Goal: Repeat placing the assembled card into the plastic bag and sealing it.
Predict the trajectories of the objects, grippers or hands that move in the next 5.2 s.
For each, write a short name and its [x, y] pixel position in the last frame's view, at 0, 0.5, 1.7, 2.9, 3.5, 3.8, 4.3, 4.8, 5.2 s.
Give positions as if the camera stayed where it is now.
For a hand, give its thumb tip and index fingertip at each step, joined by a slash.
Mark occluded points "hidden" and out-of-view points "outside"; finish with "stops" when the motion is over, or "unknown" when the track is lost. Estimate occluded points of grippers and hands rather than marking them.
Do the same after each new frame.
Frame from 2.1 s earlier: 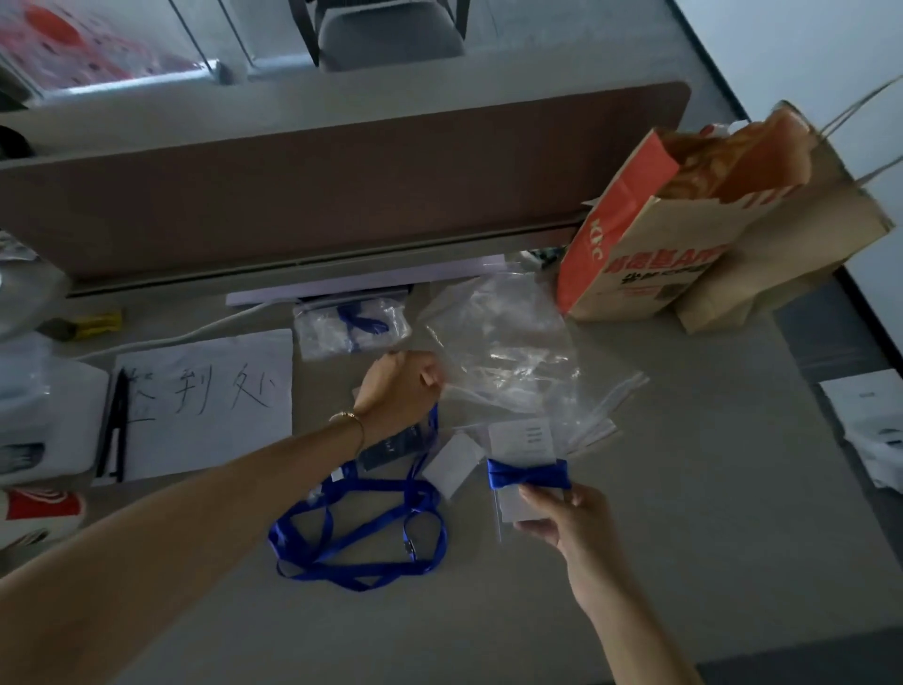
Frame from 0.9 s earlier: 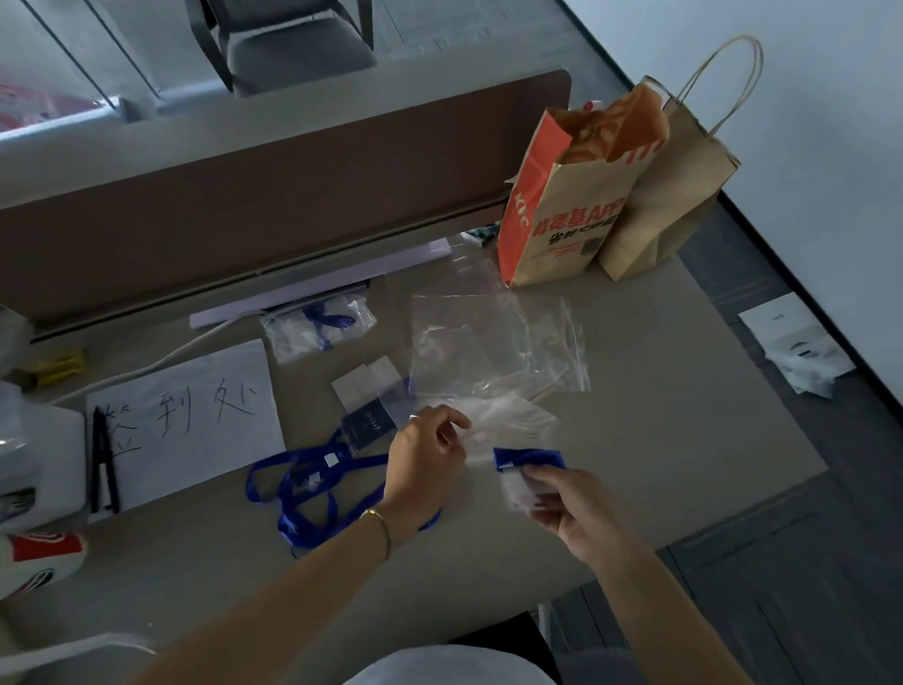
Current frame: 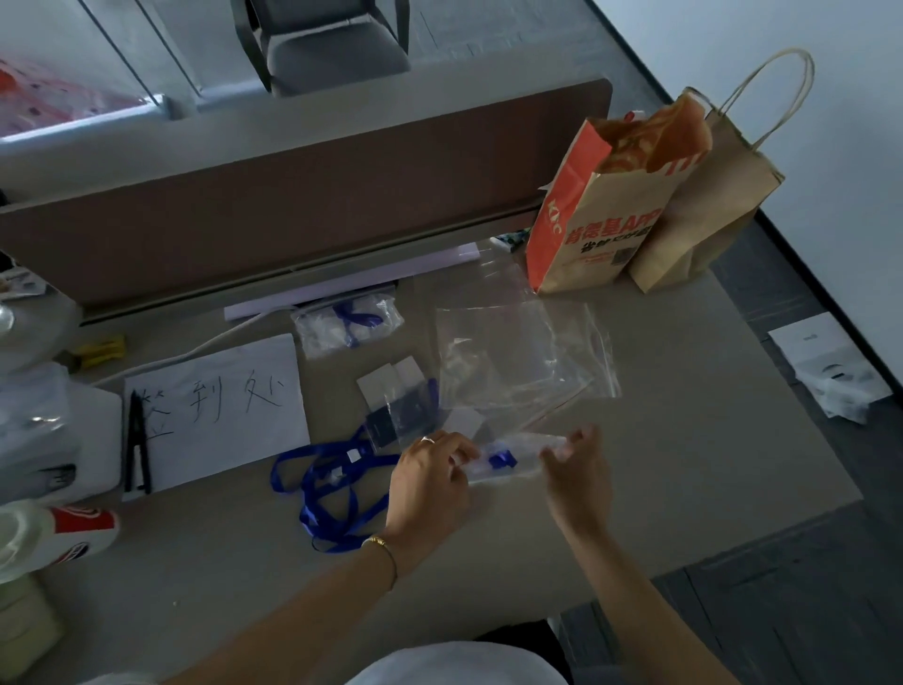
white card in holder wrapped with blue lanyard: [502, 460] [417, 455] [342, 517] [361, 476] [382, 451] [387, 451] [393, 461] [381, 451] [378, 452]
clear plastic zip bag: [511, 455] [432, 444] [334, 449] [369, 421] [383, 405] [386, 405] [387, 417] [373, 413] [370, 413]
left hand: [447, 470]/[478, 457] [369, 451]/[400, 448] [241, 367]/[241, 362] [350, 417]/[362, 412] [353, 356]/[366, 348] [342, 357]/[354, 351] [325, 371]/[335, 363] [331, 365]/[334, 349] [319, 370]/[325, 354]
right hand: [547, 444]/[571, 434] [480, 444]/[479, 451] [411, 363]/[400, 347] [378, 403]/[371, 400] [402, 357]/[392, 347] [417, 342]/[408, 332] [413, 366]/[403, 363] [353, 358]/[343, 356] [346, 364]/[341, 366]

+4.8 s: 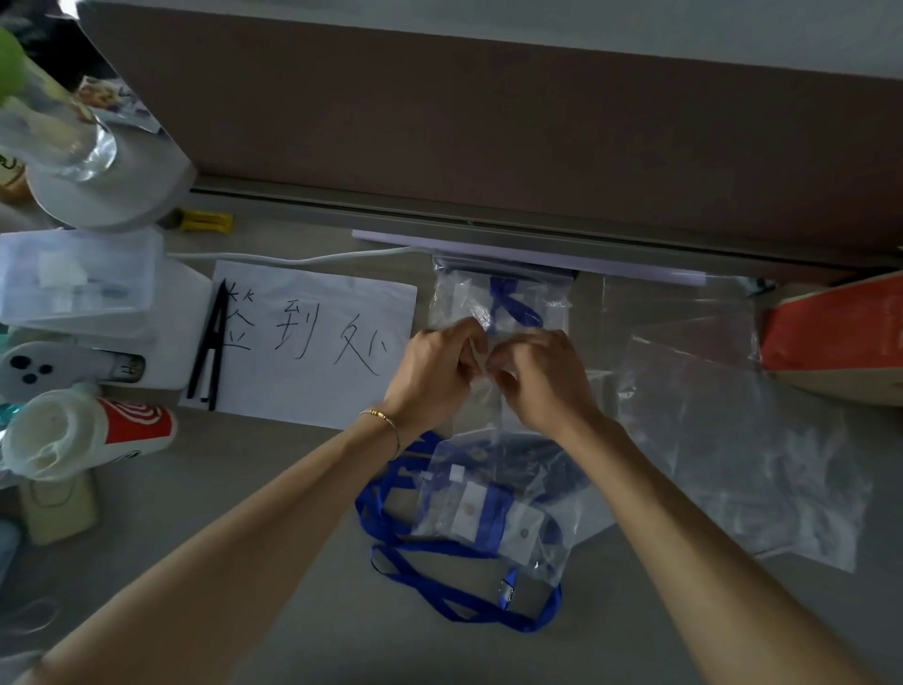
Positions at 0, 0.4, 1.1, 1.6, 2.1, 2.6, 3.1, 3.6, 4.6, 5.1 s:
clear plastic zip bag: [497, 459] [495, 461] [494, 472] [496, 470] [495, 465] [494, 465] [496, 458] [499, 469] [506, 477] [513, 458]
left hand: [465, 367]/[481, 354] [450, 369]/[468, 359] [473, 379]/[488, 375] [459, 366]/[472, 374] [465, 358]/[468, 364] [456, 359]/[458, 364] [450, 351]/[455, 355] [460, 356]/[462, 305] [437, 501]/[468, 475] [469, 511]/[505, 467]
right hand: [496, 371]/[484, 362] [486, 377]/[478, 376] [511, 381]/[503, 388] [529, 381]/[521, 382] [539, 369]/[539, 367] [556, 378]/[559, 375] [574, 371]/[572, 368] [566, 414]/[567, 382] [534, 510]/[535, 472] [527, 534]/[520, 468]

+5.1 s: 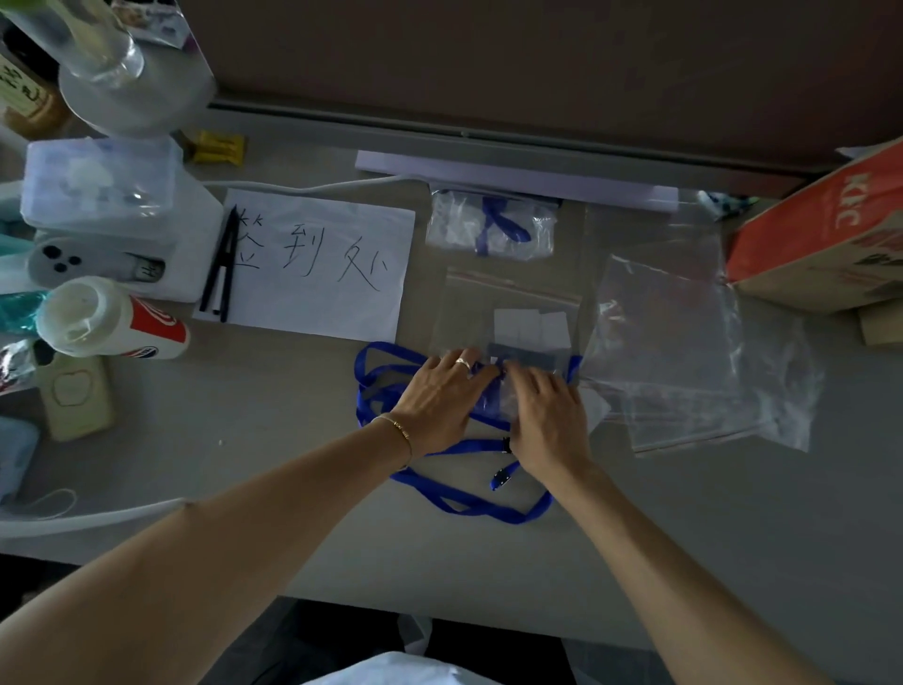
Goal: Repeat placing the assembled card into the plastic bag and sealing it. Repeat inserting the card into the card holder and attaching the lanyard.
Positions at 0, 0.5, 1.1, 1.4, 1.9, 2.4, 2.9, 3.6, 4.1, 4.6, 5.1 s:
white card in holder wrapped with blue lanyard: [492, 400] [496, 389] [500, 333] [503, 333] [524, 296] [502, 220] [495, 207] stops
clear plastic zip bag: [504, 346] [504, 341] [500, 327] [503, 329] [522, 291] [502, 219] [495, 209] stops
clear card holder with dark blue card: [528, 360] [528, 360] [528, 360] [528, 360] [528, 360] [528, 360] [528, 360] [528, 360] [535, 374] [436, 335] [351, 389]
left hand: [464, 403]/[497, 362] [457, 404]/[493, 361] [429, 321]/[435, 311] [463, 316]/[454, 317] [471, 277]/[482, 258] [441, 213]/[437, 198] [439, 187]/[427, 174] [452, 338]/[473, 313] [510, 382]/[526, 329] [429, 348]/[427, 336] [352, 399]/[358, 383]
right hand: [518, 425]/[510, 364] [530, 429]/[514, 347] [545, 361]/[539, 323] [542, 371]/[531, 334] [560, 301]/[576, 286] [564, 232]/[555, 224] [564, 219]/[557, 209] [560, 359]/[550, 343] [580, 430]/[575, 429] [534, 418]/[519, 411] [466, 403]/[471, 395]

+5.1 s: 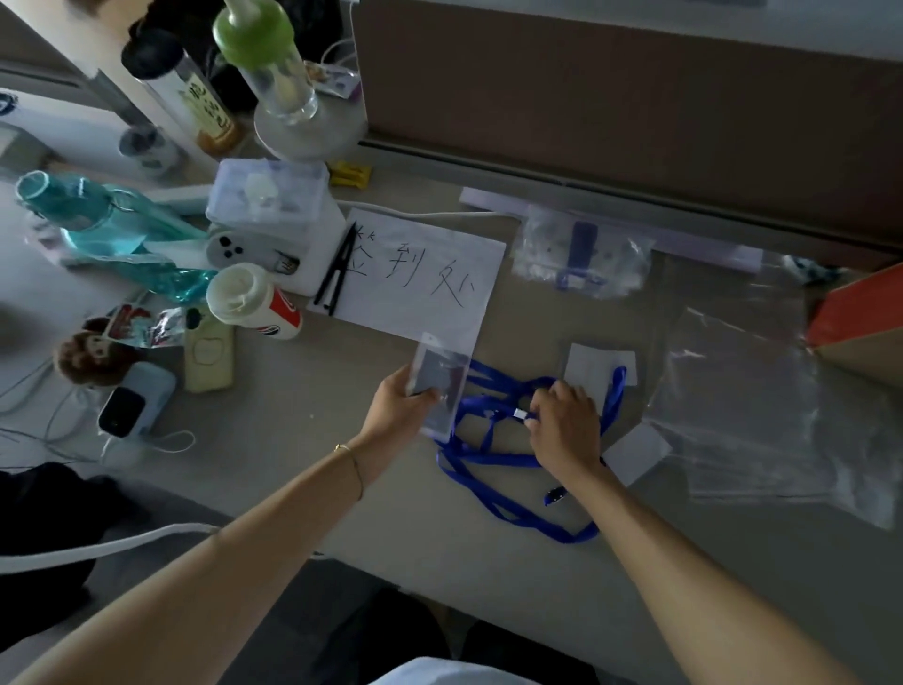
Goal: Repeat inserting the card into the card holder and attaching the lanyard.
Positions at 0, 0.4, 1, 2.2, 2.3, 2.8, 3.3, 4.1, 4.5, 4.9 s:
clear card holder with dark blue card: [439, 384] [464, 390] [499, 397] [508, 368] [509, 367] [516, 342] [539, 228] [512, 256] [516, 352] [483, 420]
blue lanyard: [514, 411] [534, 404] [534, 392] [535, 398] [536, 399] [534, 379] [547, 314] [517, 315] [522, 368] [525, 390]
left hand: [435, 394]/[444, 381] [462, 407]/[463, 382] [474, 404]/[506, 408] [466, 375]/[503, 359] [472, 375]/[521, 341] [489, 343]/[517, 326] [514, 238]/[544, 205] [485, 255]/[487, 220] [499, 332]/[517, 305] [477, 386]/[502, 369]
right hand: [529, 420]/[536, 413] [561, 427]/[559, 408] [554, 373]/[541, 371] [537, 364]/[521, 388] [538, 359]/[521, 383] [524, 386]/[517, 384] [519, 386]/[525, 356] [502, 364]/[482, 385] [520, 361]/[528, 403] [576, 347]/[557, 361]

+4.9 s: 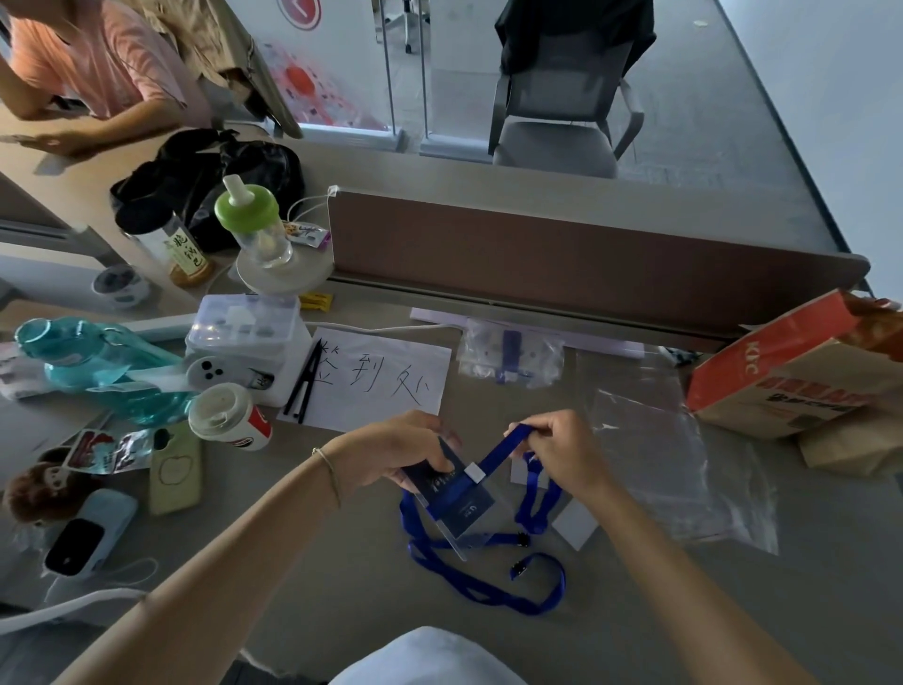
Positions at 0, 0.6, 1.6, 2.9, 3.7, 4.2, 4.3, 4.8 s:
clear card holder with dark blue card: [453, 496] [451, 443] [425, 369] [453, 415] [436, 431] [447, 405] [444, 399] [476, 436]
blue lanyard: [483, 468] [465, 426] [456, 406] [468, 441] [443, 451] [462, 427] [459, 423] [470, 446]
blue lanyard: [536, 497] [525, 512] [531, 512] [544, 494] [565, 502] [589, 498] stops
left hand: [445, 467]/[463, 452] [429, 420]/[435, 405] [430, 365]/[412, 349] [454, 418]/[435, 389] [435, 434]/[420, 406] [452, 403]/[437, 384] [447, 397]/[432, 380] [460, 427]/[470, 422]
right hand: [517, 428]/[504, 441] [475, 443]/[494, 478] [518, 481]/[511, 487] [519, 435]/[505, 459] [537, 469]/[535, 499] [476, 458]/[464, 481] [474, 464]/[464, 489] [492, 489]/[491, 504]

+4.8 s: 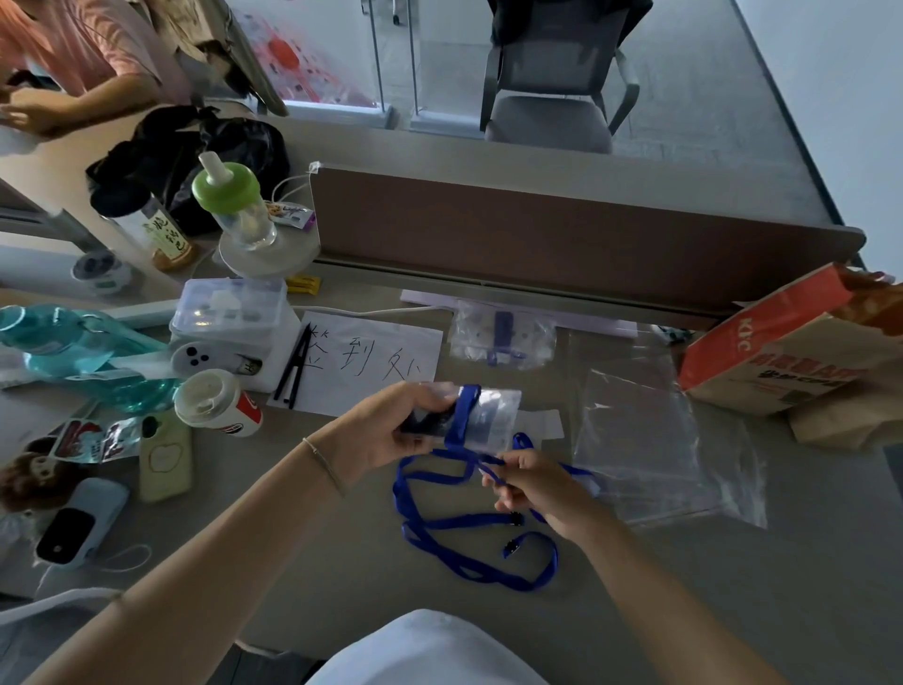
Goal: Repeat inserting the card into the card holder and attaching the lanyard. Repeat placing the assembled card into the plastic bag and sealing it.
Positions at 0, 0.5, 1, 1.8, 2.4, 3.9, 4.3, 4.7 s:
clear card holder with dark blue card: [466, 418] [455, 487] [471, 458] [628, 467] [710, 542] [682, 507] [651, 462] [635, 457]
blue lanyard: [460, 428] [461, 480] [474, 459] [638, 478] [713, 554] [680, 511] [649, 461] [625, 454]
clear plastic zip bag: [638, 425] [638, 425] [638, 425] [638, 425] [649, 432] [633, 430] [632, 421] [618, 433]
left hand: [450, 409]/[459, 404] [455, 466]/[469, 450] [460, 438]/[472, 428] [575, 437]/[590, 453] [603, 461]/[609, 454] [631, 484]/[638, 483] [625, 492]/[640, 485] [595, 487]/[616, 481]
right hand: [483, 470]/[482, 485] [493, 453]/[498, 459] [480, 466]/[477, 444] [640, 489]/[645, 499] [707, 558]/[707, 576] [680, 514]/[678, 517] [648, 486]/[640, 476] [667, 491]/[685, 468]

